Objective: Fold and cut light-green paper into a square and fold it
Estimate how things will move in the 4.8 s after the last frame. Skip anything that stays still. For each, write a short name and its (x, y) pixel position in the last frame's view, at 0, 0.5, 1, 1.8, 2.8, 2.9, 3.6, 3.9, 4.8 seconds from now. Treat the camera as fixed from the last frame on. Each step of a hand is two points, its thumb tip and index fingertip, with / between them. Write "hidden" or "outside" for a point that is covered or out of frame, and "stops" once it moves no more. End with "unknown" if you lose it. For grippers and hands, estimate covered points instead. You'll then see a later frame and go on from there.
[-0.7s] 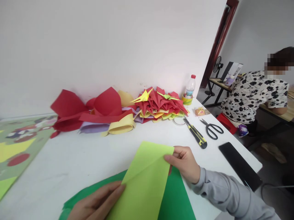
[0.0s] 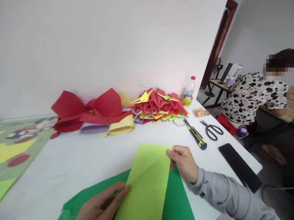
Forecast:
light-green paper sheet: (146, 188) (148, 198) (148, 201) (144, 210) (145, 206) (147, 205) (150, 203) (150, 201) (147, 184)
right hand: (165, 150)/(171, 161) (155, 168)/(162, 171) (154, 166)/(163, 172) (152, 171)/(164, 177) (152, 170)/(163, 175) (154, 165)/(164, 172) (158, 159)/(166, 166) (161, 156)/(166, 164) (155, 167)/(168, 172)

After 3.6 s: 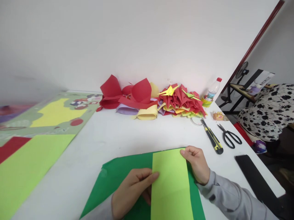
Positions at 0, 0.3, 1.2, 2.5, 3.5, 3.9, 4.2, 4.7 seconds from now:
light-green paper sheet: (170, 186) (170, 185) (168, 169) (173, 155) (176, 146) (175, 151) (155, 168) (150, 141)
left hand: (165, 175)/(154, 190) (163, 172)/(150, 189) (159, 168)/(151, 182) (165, 173)/(154, 186) (165, 170)/(150, 187) (154, 168)/(155, 168) (142, 166)/(149, 161) (139, 148)/(141, 141)
right hand: (180, 150)/(184, 159) (182, 148)/(184, 156) (177, 156)/(186, 165) (182, 148)/(184, 154) (185, 142)/(187, 149) (183, 145)/(186, 152) (187, 143)/(182, 151) (179, 162)/(169, 163)

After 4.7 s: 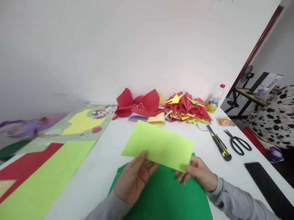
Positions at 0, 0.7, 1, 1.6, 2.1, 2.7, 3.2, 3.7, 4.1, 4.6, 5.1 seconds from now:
light-green paper sheet: (159, 146) (171, 142) (171, 141) (173, 143) (161, 152) (170, 155) (171, 155) (178, 149) (184, 143) (190, 139) (164, 165)
left hand: (150, 153)/(151, 147) (144, 151)/(144, 153) (144, 148)/(147, 151) (150, 153)/(148, 164) (166, 163)/(163, 174) (173, 169)/(165, 191) (172, 169)/(167, 186) (169, 164)/(162, 173) (160, 158)/(156, 164) (160, 159)/(155, 164) (175, 178)/(171, 198)
right hand: (186, 167)/(177, 168) (185, 156)/(187, 162) (187, 154)/(189, 158) (188, 154)/(189, 156) (185, 159)/(184, 160) (173, 175)/(172, 174) (174, 171)/(175, 176) (180, 165)/(186, 174) (185, 158)/(190, 167) (188, 154)/(192, 162) (176, 183)/(175, 186)

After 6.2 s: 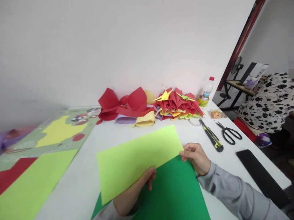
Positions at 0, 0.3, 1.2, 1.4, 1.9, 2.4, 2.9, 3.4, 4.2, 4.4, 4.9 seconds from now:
light-green paper sheet: (140, 160) (140, 160) (152, 143) (155, 140) (157, 147) (161, 157) (168, 174) (170, 182) (163, 159) (170, 167) (170, 167)
left hand: (156, 166)/(154, 178) (155, 165)/(153, 178) (145, 156)/(144, 165) (137, 153)/(138, 161) (139, 154)/(144, 151) (156, 163)/(156, 159) (161, 172)/(165, 169) (155, 169)/(157, 173) (159, 170)/(161, 173) (165, 176)/(164, 184) (165, 175)/(164, 182)
right hand: (178, 154)/(183, 155) (179, 152)/(182, 156) (184, 144)/(186, 148) (184, 144)/(186, 148) (177, 158)/(179, 161) (166, 200)/(162, 199) (175, 162)/(175, 163) (175, 161)/(182, 165) (177, 158)/(170, 158) (176, 157)/(176, 159) (177, 155)/(176, 158)

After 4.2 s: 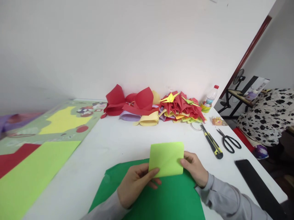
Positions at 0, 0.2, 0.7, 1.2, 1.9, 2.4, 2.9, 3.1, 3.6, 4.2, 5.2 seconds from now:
light-green paper sheet: (166, 159) (171, 168) (172, 168) (171, 166) (170, 166) (171, 170) (178, 195) (177, 194) (177, 193) (175, 187) (176, 180)
left hand: (162, 170)/(162, 174) (167, 176)/(164, 185) (167, 175)/(164, 183) (166, 174)/(163, 181) (164, 174)/(160, 181) (166, 178)/(159, 186) (172, 201)/(158, 208) (171, 199)/(158, 206) (171, 197)/(159, 205) (166, 175)/(156, 188) (165, 171)/(162, 176)
right hand: (180, 159)/(172, 159) (179, 158)/(177, 161) (180, 156)/(178, 160) (181, 156)/(178, 160) (181, 155)/(179, 162) (181, 155)/(179, 154) (174, 172)/(173, 173) (175, 171)/(174, 174) (175, 168)/(175, 172) (182, 159)/(180, 164) (184, 153)/(183, 160)

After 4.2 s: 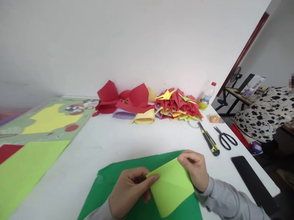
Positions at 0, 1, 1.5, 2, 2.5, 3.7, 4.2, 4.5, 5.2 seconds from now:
light-green paper sheet: (170, 186) (172, 179) (170, 177) (174, 175) (176, 165) (174, 154) (166, 167) (167, 157) (171, 184)
left hand: (161, 174)/(151, 188) (160, 170)/(158, 175) (165, 171)/(159, 187) (170, 177)/(164, 192) (170, 175)/(163, 191) (169, 165)/(156, 176) (160, 148)/(156, 162) (147, 142)/(147, 157) (170, 161)/(161, 173)
right hand: (178, 157)/(177, 163) (181, 151)/(180, 158) (179, 151)/(178, 156) (183, 148)/(181, 152) (185, 144)/(184, 148) (186, 139)/(184, 143) (178, 144)/(176, 151) (180, 141)/(178, 148) (165, 160)/(169, 162)

